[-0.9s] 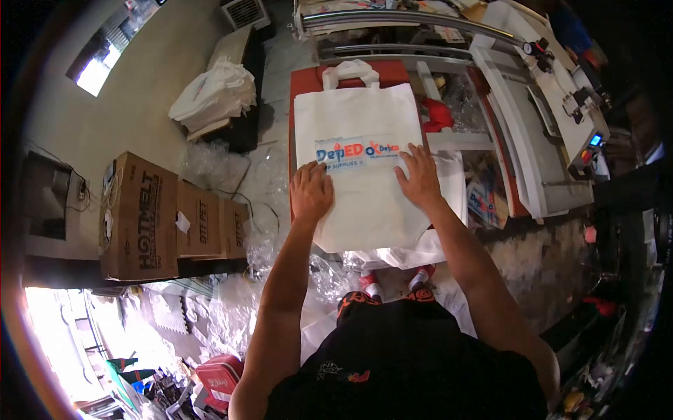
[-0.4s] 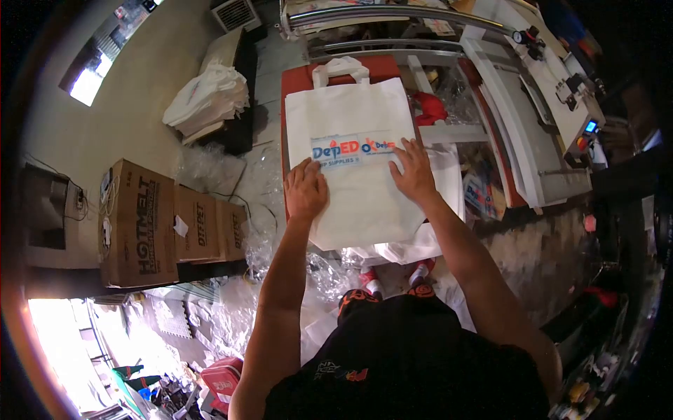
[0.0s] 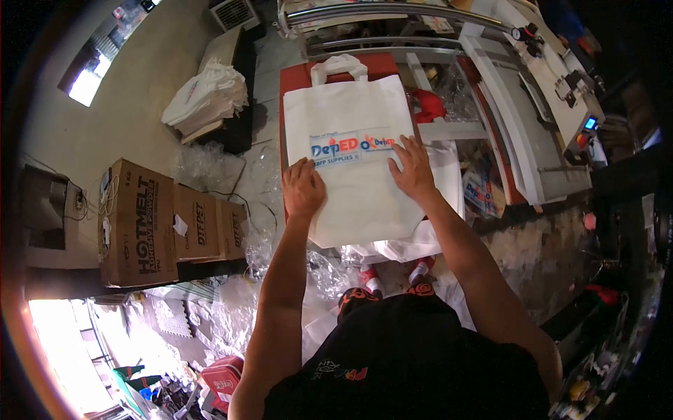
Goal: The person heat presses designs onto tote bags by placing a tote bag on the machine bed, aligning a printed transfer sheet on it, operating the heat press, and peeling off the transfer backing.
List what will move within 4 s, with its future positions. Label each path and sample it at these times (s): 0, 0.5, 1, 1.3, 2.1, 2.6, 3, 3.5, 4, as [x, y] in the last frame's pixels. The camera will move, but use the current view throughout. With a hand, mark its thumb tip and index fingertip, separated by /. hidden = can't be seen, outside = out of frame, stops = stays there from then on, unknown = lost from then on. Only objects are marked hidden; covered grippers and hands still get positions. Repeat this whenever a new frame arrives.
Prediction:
white heat press head with control panel: [536, 103] [536, 103] [536, 103] [539, 114] [513, 114] [420, 127] [354, 129] [331, 122] [331, 122]
left hand: [315, 173]/[312, 161] [314, 174]/[311, 162] [250, 206]/[250, 197] [260, 276]/[260, 275] [324, 324]/[320, 325] [381, 338]/[378, 338] [417, 366]/[420, 366] [425, 375]/[427, 376] [417, 173]/[397, 184]
right hand: [391, 161]/[396, 144] [392, 161]/[395, 144] [521, 156]/[524, 151] [574, 167]/[581, 167] [536, 165]/[541, 161] [479, 179]/[482, 166] [416, 192]/[415, 167] [522, 211]/[521, 198] [570, 172]/[568, 168]

